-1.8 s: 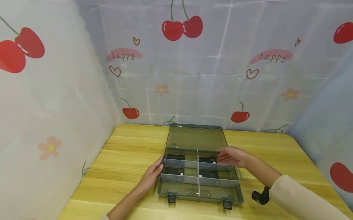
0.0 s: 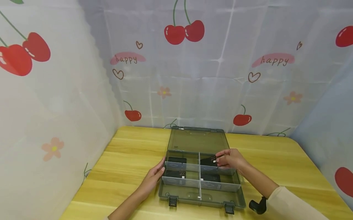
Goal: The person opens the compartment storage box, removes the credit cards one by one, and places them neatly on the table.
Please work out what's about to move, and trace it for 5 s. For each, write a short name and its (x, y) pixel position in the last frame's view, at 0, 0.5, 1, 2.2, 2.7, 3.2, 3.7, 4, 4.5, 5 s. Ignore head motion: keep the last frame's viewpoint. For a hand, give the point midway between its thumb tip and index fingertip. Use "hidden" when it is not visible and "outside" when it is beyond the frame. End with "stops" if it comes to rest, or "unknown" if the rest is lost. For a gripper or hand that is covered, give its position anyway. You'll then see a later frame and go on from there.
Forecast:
black credit card: (208, 162) (209, 161) (209, 162) (210, 161) (213, 160) (216, 159) (218, 157) (220, 155) (226, 152) (230, 149)
right hand: (218, 158) (217, 159) (217, 159) (220, 156) (223, 155) (227, 154) (229, 152) (232, 151) (238, 148) (242, 146)

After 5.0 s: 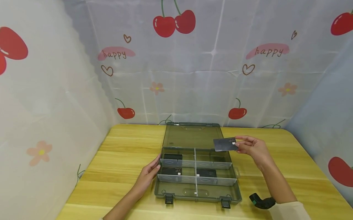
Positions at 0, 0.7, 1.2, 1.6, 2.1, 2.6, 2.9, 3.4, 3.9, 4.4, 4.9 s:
black credit card: (226, 144) (231, 142) (236, 141) (239, 140) (244, 140) (248, 141) (250, 141) (252, 143) (255, 147) (256, 150) (256, 152)
right hand: (237, 140) (243, 138) (247, 137) (251, 136) (255, 137) (259, 137) (261, 138) (263, 142) (265, 145) (266, 148) (265, 149)

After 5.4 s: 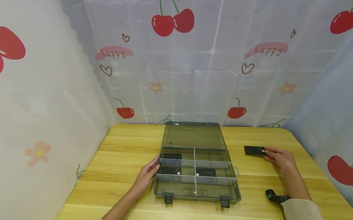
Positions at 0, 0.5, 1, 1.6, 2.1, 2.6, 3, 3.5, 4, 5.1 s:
right hand: (265, 150) (266, 149) (266, 148) (268, 147) (268, 147) (268, 142) (265, 137) (257, 135) (250, 135) (231, 142)

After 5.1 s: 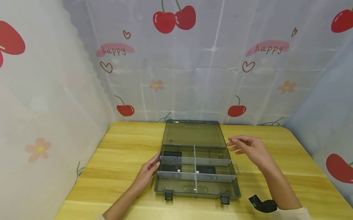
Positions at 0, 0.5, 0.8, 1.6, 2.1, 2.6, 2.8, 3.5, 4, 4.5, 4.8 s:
right hand: (231, 139) (225, 146) (223, 154) (221, 164) (220, 166) (218, 163) (219, 163) (219, 162) (215, 162) stops

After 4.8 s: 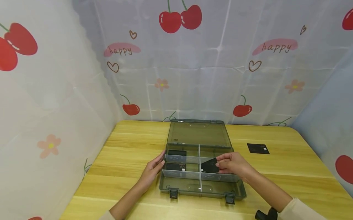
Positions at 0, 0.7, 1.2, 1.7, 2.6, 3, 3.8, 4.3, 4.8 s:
black credit card: (210, 166) (215, 162) (225, 152) (241, 143) (258, 136) (261, 136) (269, 139) (275, 140) (280, 143)
right hand: (218, 162) (227, 157) (237, 148) (253, 141) (270, 135) (273, 136) (282, 139) (287, 141) (293, 143)

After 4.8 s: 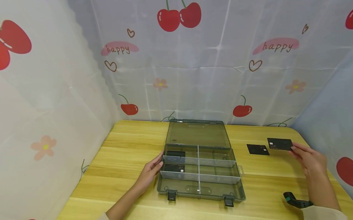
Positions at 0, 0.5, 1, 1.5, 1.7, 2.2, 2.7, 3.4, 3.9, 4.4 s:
black credit card: (280, 144) (283, 148) (283, 153) (283, 152) (282, 152) (280, 151) (279, 151) stops
right hand: (293, 144) (295, 148) (294, 152) (295, 152) (295, 152) (295, 152) (293, 152) stops

